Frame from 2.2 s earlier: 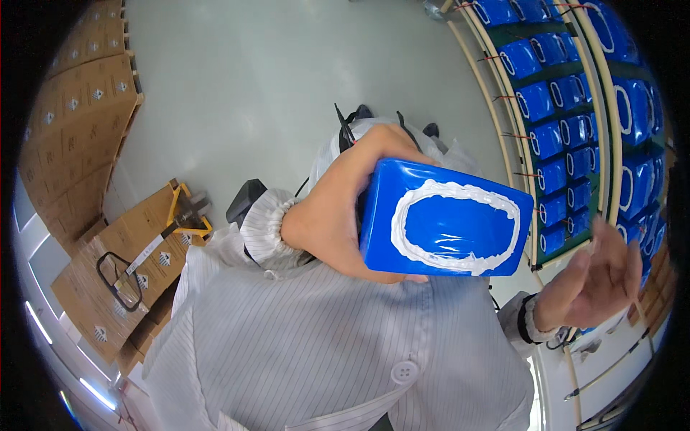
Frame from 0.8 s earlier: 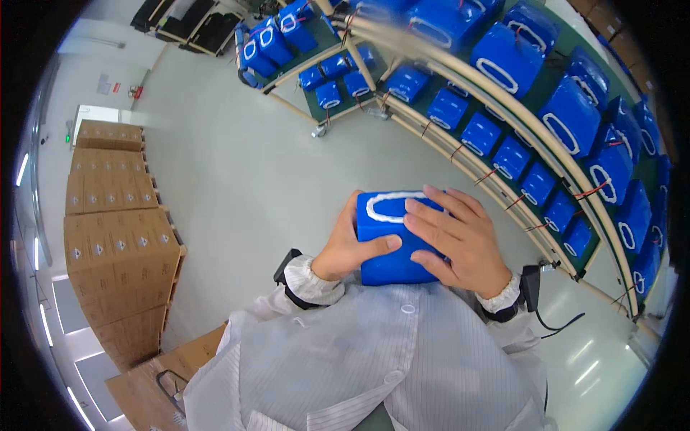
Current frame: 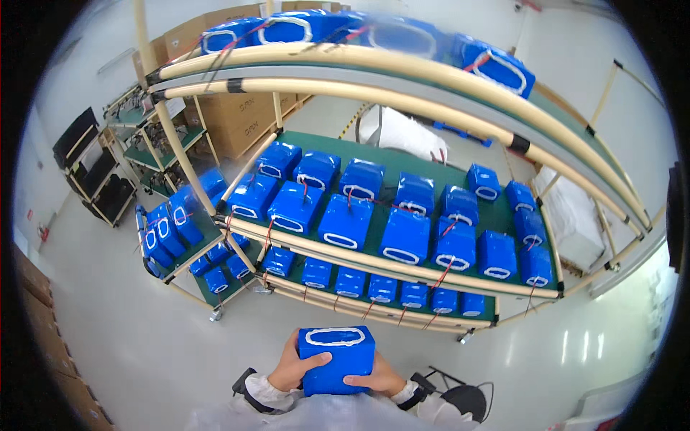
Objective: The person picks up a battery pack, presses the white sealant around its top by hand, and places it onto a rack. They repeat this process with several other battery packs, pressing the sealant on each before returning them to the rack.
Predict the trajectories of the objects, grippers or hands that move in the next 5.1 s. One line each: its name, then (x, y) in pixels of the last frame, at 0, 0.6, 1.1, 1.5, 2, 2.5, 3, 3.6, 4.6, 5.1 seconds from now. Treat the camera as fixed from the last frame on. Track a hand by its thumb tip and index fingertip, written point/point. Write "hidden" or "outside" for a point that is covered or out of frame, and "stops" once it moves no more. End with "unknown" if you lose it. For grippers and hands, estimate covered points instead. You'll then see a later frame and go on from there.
blue battery pack with white sealant: (336, 360) (550, 245) (630, 132) (616, 140) (610, 153) (612, 166) (616, 173) (613, 161) stops
left hand: (329, 354)/(318, 333) (308, 336)/(318, 304) (296, 368)/(282, 368) (340, 365)/(326, 364) (347, 354)/(338, 349) (331, 362)/(324, 359) (333, 359)/(327, 354) (344, 349)/(333, 354) (318, 341)/(313, 348) (320, 346)/(316, 353)
right hand: (343, 383)/(343, 344) (558, 298)/(543, 257) (647, 135)/(634, 125) (630, 132)/(620, 133) (623, 142)/(611, 149) (628, 155)/(620, 164) (629, 159)/(622, 164) (641, 120)/(635, 103) (455, 42)/(487, 48) (468, 57)/(485, 44)

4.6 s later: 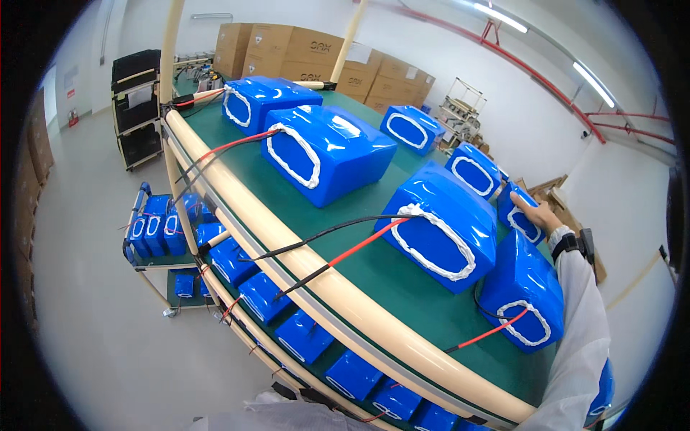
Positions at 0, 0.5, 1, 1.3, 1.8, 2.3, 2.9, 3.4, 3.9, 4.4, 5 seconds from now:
blue battery pack with white sealant: (521, 213) (519, 204) (544, 237) (570, 313) (573, 344) (572, 343) hidden hidden outside outside outside
left hand: (244, 397)/(237, 399) (244, 401)/(238, 403) (242, 406)/(239, 412) (242, 396)/(238, 403) (243, 394)/(237, 401) (232, 404)/(227, 412) (241, 388)/(242, 395) outside/(280, 430) outside outside outside
right hand: (513, 196)/(544, 207) (518, 214)/(543, 199) (556, 261)/(563, 231) (574, 330)/(587, 288) (580, 343)/(593, 314) (574, 329)/(590, 299) unknown

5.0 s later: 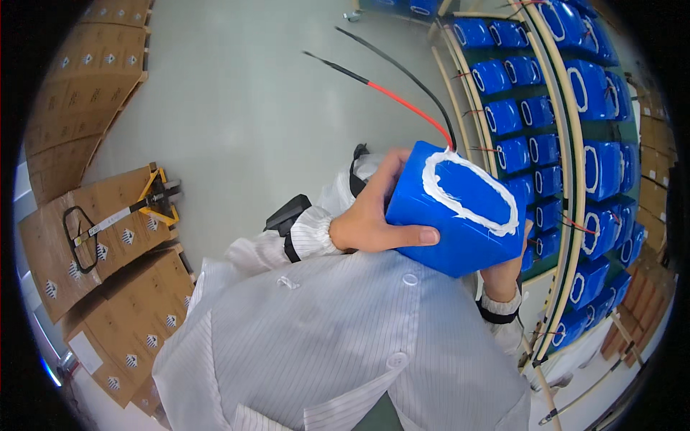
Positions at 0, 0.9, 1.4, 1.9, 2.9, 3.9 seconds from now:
blue battery pack with white sealant: (457, 210) (460, 215) (464, 221) (466, 222) (465, 235) (466, 236)
left hand: (433, 237)/(428, 153) (440, 254)/(446, 166) (442, 235)/(444, 170) (443, 245)/(445, 173) (433, 270)/(452, 191) (434, 273)/(455, 191)
right hand: (506, 224)/(494, 203) (532, 252)/(510, 187) (526, 259)/(519, 199) (527, 256)/(516, 205) (524, 255)/(516, 212) (521, 253)/(517, 213)

